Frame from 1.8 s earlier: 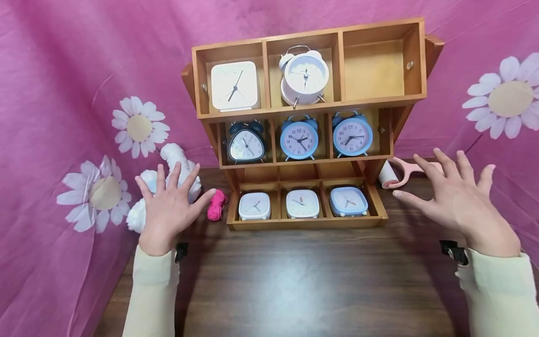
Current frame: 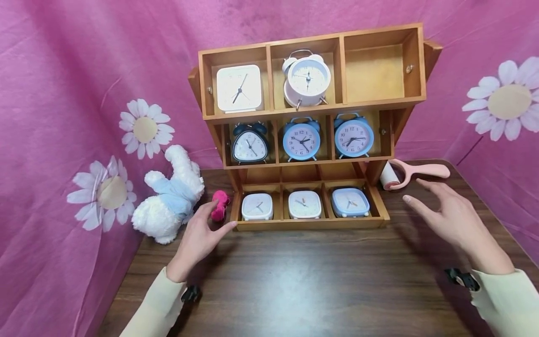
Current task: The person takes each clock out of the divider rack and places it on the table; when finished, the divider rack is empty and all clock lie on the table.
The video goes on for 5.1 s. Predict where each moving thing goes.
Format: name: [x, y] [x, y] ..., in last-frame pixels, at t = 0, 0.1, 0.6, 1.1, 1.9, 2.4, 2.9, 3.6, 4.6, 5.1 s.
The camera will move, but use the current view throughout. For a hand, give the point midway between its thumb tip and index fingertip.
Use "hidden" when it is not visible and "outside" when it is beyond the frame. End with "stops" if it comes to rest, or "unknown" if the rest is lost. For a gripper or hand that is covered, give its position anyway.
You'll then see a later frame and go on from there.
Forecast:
left hand: [230, 213] [232, 215] [237, 224] stops
right hand: [423, 188] [425, 189] [419, 197] [393, 205] [373, 204] [364, 202] [362, 202] [356, 202] [358, 200] [366, 199]

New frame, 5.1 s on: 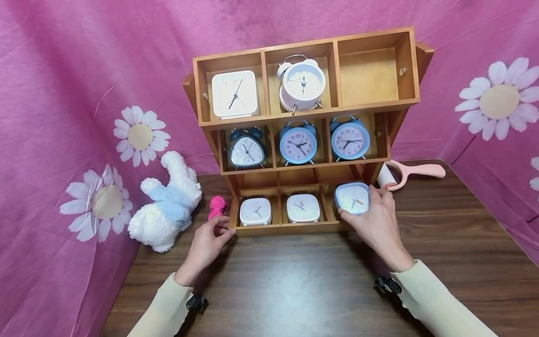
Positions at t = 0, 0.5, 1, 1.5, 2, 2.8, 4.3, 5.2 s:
blue rounded square clock: [353, 198] [362, 200] [378, 199] [395, 204] [404, 206] stops
right hand: [364, 201] [372, 201] [387, 200] [407, 205] [417, 206] [422, 206] [420, 207] [426, 199]

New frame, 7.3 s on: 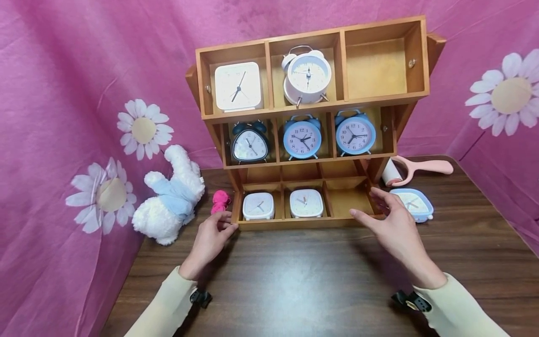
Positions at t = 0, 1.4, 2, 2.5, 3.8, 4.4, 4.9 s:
white rounded square clock: [306, 202] [306, 203] [303, 201] [302, 202] [305, 196] [322, 204] [343, 208]
right hand: [368, 200] [315, 204] [310, 201] [310, 202] [313, 198] [332, 206] [353, 210]

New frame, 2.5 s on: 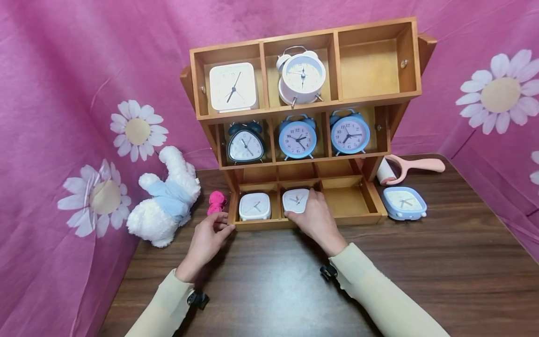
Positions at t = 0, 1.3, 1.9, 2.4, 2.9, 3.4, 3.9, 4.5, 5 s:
white rounded square clock: [298, 201] [301, 195] [319, 203] [339, 207] [361, 204] [376, 204] [397, 201] [426, 194] [446, 190]
right hand: [306, 201] [309, 197] [328, 205] [349, 209] [372, 207] [389, 206] [411, 204] [441, 194] [465, 189]

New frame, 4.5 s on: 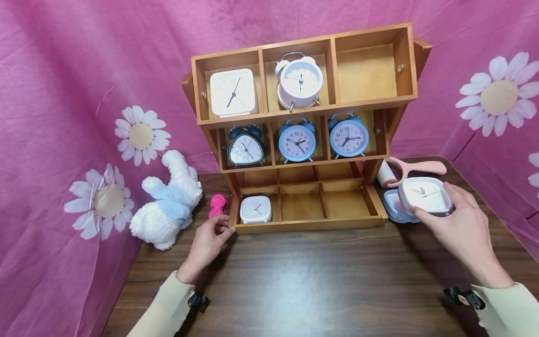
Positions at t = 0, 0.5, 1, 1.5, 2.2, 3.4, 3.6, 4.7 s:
white rounded square clock: [425, 197] [446, 192] [450, 196] [446, 199] [444, 202] stops
right hand: [441, 196] [465, 191] [473, 194] [465, 196] [462, 198] [458, 191] [446, 191] [368, 207]

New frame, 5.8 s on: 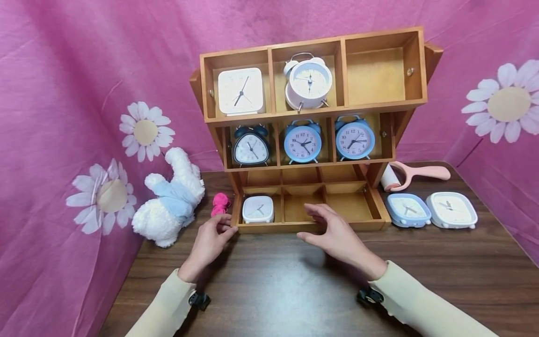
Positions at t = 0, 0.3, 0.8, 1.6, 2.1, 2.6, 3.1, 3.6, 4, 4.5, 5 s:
right hand: [308, 222] [299, 220] [287, 216] [271, 208] [265, 209] [263, 208] [261, 208] [260, 208] [258, 209] stops

